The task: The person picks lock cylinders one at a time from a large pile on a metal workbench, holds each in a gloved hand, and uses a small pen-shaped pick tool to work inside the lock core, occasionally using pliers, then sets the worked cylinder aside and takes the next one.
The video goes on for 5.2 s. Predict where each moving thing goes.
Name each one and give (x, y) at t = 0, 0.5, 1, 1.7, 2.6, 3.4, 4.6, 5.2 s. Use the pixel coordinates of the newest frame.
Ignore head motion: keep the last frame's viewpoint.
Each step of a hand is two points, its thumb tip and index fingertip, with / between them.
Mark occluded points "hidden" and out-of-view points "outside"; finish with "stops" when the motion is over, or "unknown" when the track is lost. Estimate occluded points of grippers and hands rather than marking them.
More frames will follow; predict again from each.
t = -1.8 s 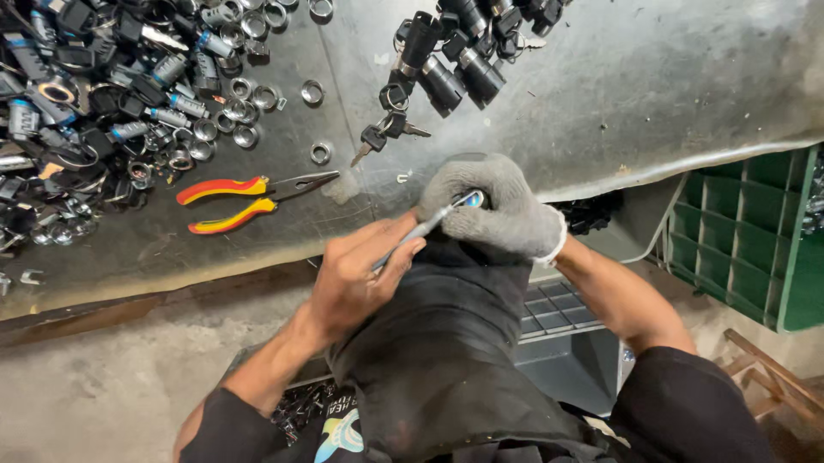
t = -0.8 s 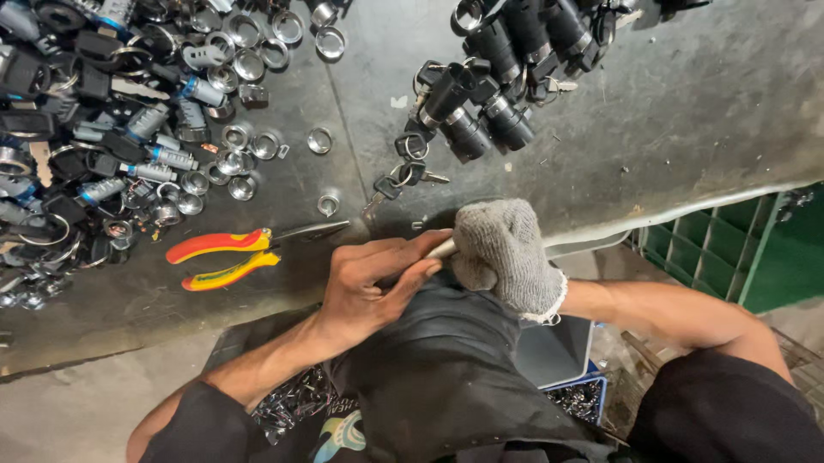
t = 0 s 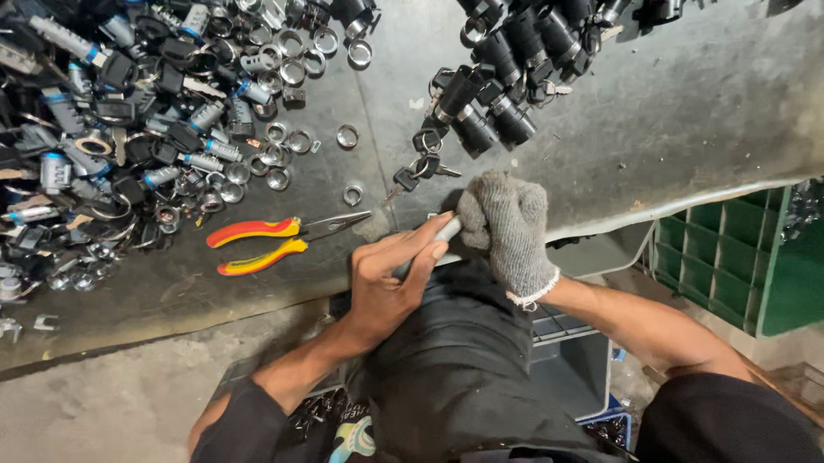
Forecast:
grey pen-shaped pick tool: (438, 238) (433, 240) (417, 239) (365, 253) (441, 275) (454, 262) (368, 261) (445, 388)
black lock cylinder with blue core: hidden hidden (472, 199) (542, 220) (497, 246) (477, 238) (496, 301) (490, 315)
pair of black-headed keys on a ring: (417, 172) (417, 172) (417, 172) (417, 172) (463, 250) hidden hidden hidden
left hand: (437, 243)/(443, 214) (434, 239)/(439, 208) (414, 249)/(414, 217) (384, 249)/(364, 228) (473, 269)/(461, 252) (475, 252)/(469, 241) (361, 276)/(348, 203) (501, 381)/(462, 337)
right hand: (485, 181)/(479, 216) (463, 214)/(478, 176) (496, 179)/(454, 202) (513, 240)/(533, 189) (482, 245)/(491, 209) (468, 245)/(464, 215) (475, 330)/(470, 260) (468, 318)/(467, 286)

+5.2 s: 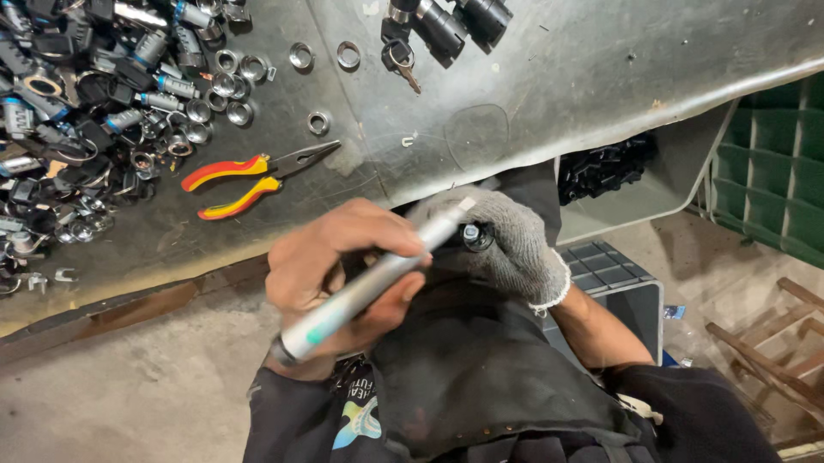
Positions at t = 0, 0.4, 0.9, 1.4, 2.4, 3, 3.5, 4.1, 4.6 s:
grey pen-shaped pick tool: (373, 280) (369, 275) (396, 265) (421, 255) (373, 262) (427, 259) (218, 279) (228, 249) (370, 213)
black lock cylinder with blue core: (475, 235) (475, 244) (480, 246) (492, 251) (504, 278) (465, 255) (410, 223) (364, 105) hidden
left hand: (433, 268)/(399, 230) (446, 274)/(426, 246) (463, 264)/(449, 238) (477, 254)/(463, 238) (445, 264)/(435, 260) (459, 258)/(440, 253) (236, 252)/(259, 249) (247, 223)/(267, 226) (421, 190)/(412, 184)
right hand: (452, 240)/(447, 205) (472, 249)/(462, 232) (460, 254)/(448, 242) (465, 255)/(460, 245) (496, 289)/(478, 259) (484, 263)/(463, 243) (412, 245)/(386, 201) (353, 140)/(326, 73) (528, 234)/(538, 199)

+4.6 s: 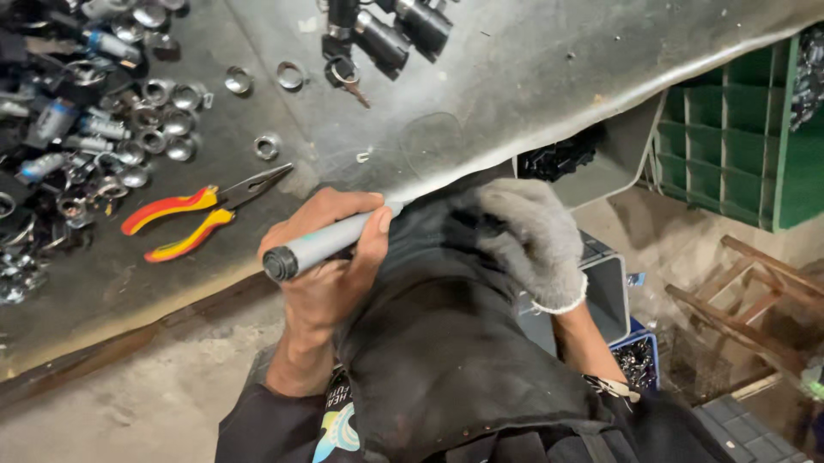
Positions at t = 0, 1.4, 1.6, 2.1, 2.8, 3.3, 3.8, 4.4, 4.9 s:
grey pen-shaped pick tool: (332, 238) (355, 260) (399, 215) (371, 208) (314, 250) (357, 253) (377, 261) (385, 269) (385, 269)
black lock cylinder with blue core: (422, 26) (524, 124) (488, 162) (512, 146) (493, 143) (495, 160) (476, 183) (478, 195) (477, 199)
pair of black-headed keys on a ring: hidden (461, 139) (446, 184) (416, 198) (322, 118) stops
left hand: (381, 209)/(371, 204) (394, 231)/(393, 218) (413, 207)/(415, 170) (406, 215)/(399, 219) (294, 236)/(356, 198) (343, 270)/(376, 215) (375, 282)/(388, 219) (380, 289)/(393, 229) (376, 287)/(391, 234)
right hand: (492, 235)/(497, 202) (537, 151)/(526, 95) (446, 200)/(476, 124) (516, 157)/(482, 126) (538, 149)/(492, 132) (453, 194)/(455, 157) (464, 187)/(447, 172) (455, 206)/(451, 184) (459, 216)/(449, 194)

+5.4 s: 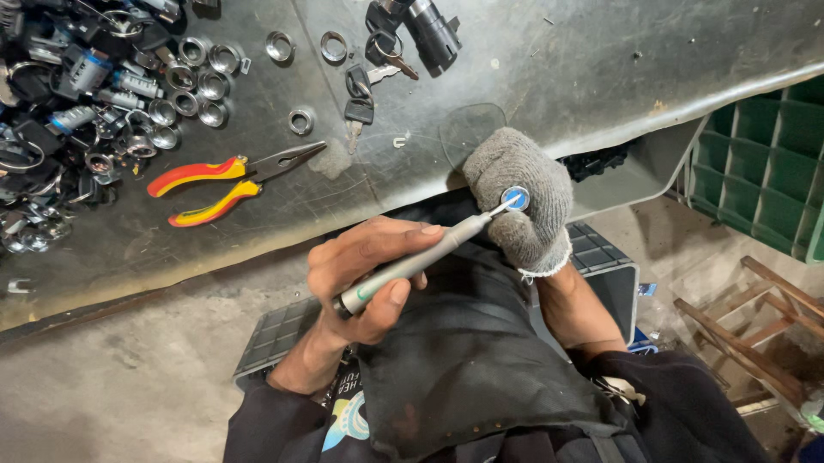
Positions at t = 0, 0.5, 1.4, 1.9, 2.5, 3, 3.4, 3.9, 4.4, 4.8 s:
grey pen-shaped pick tool: (415, 264) (412, 264) (425, 275) (437, 260) hidden hidden hidden hidden hidden (431, 217)
black lock cylinder with blue core: (515, 199) (509, 202) (511, 208) (511, 211) (510, 166) (500, 170) (489, 178) (491, 168) (512, 166) (490, 167)
left hand: (400, 281)/(423, 228) (398, 278)/(422, 229) (435, 264)/(454, 238) (455, 262)/(468, 216) (455, 214)/(461, 178) (434, 231)/(444, 190) (433, 232)/(447, 186) (441, 225)/(448, 185) (454, 214)/(466, 174) (428, 233)/(442, 189)
right hand: (486, 214)/(485, 194) (482, 214)/(481, 198) (460, 201)/(483, 217) (457, 205)/(478, 203) (464, 164)/(473, 143) (450, 146)/(458, 159) (437, 171)/(448, 165) (439, 145)/(452, 158) (452, 150)/(458, 168) (432, 146)/(442, 154)

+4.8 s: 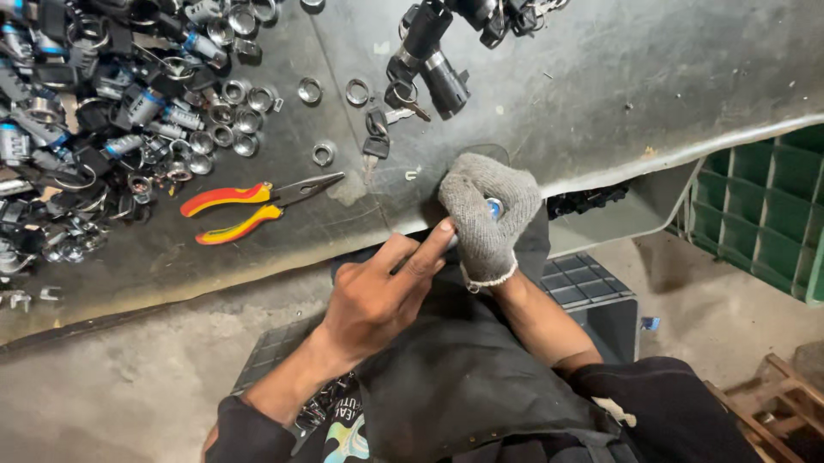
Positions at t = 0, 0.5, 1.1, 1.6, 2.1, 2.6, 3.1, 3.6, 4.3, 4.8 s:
grey pen-shaped pick tool: (438, 251) (437, 246) (436, 239) (447, 237) (430, 244) (442, 235) (393, 210) (357, 152) (324, 90) (324, 90)
red and yellow needle-nose pliers: (260, 203) (260, 203) (260, 203) (260, 203) (260, 203) (260, 203) (260, 203) (260, 203) (262, 203) (266, 296)
black lock cylinder with blue core: (493, 207) (493, 204) (488, 197) (484, 200) (480, 203) (482, 199) (484, 194) (486, 176) (478, 181) (472, 212)
left hand: (434, 265)/(448, 227) (440, 261)/(455, 222) (430, 258)/(443, 218) (443, 248)/(456, 209) (428, 264)/(440, 221) (443, 245)/(452, 209) (385, 232)/(385, 192) (358, 169)/(353, 129) (270, 216)/(251, 176) (262, 303)/(281, 254)
right hand: (440, 186)/(449, 193) (446, 196)/(451, 199) (443, 177)/(449, 185) (459, 164)/(456, 198) (438, 186)/(442, 183) (455, 168)/(453, 191) (435, 181)/(447, 188) (474, 197)/(464, 161) (455, 198)/(468, 165) (442, 215)/(470, 192)

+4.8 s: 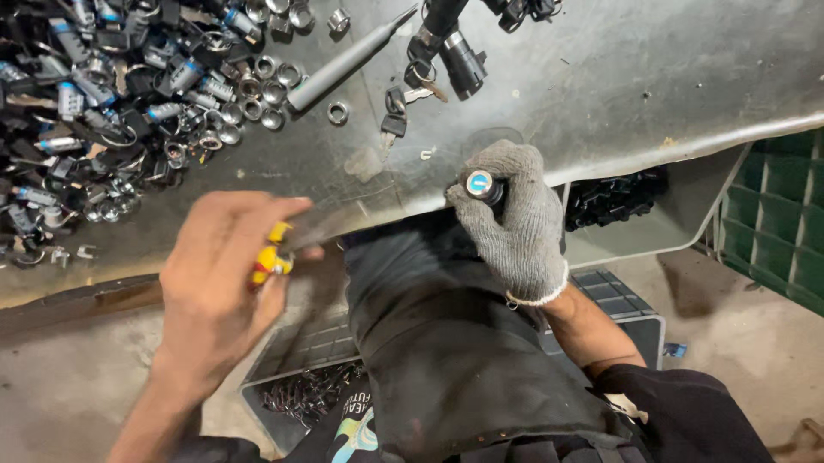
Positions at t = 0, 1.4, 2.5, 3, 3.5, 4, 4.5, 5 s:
red and yellow needle-nose pliers: (276, 250) (399, 239) (404, 262) (396, 359) (338, 264) (312, 210) (343, 247) (365, 282)
black lock cylinder with blue core: (482, 186) (488, 218) (486, 289) (521, 366) (499, 293) (468, 221) (475, 241) (500, 258)
left hand: (272, 258)/(292, 207) (372, 250)/(374, 212) (340, 222)/(327, 223) (296, 340)/(270, 356) (313, 249)/(237, 263) (245, 194)/(217, 212) (253, 214)/(248, 218) (302, 254)/(286, 240)
right hand: (452, 189)/(480, 165) (468, 238)/(483, 207) (459, 316)/(485, 317) (507, 396)/(514, 380) (490, 316)/(509, 293) (439, 250)/(441, 223) (447, 273)/(445, 239) (472, 286)/(470, 250)

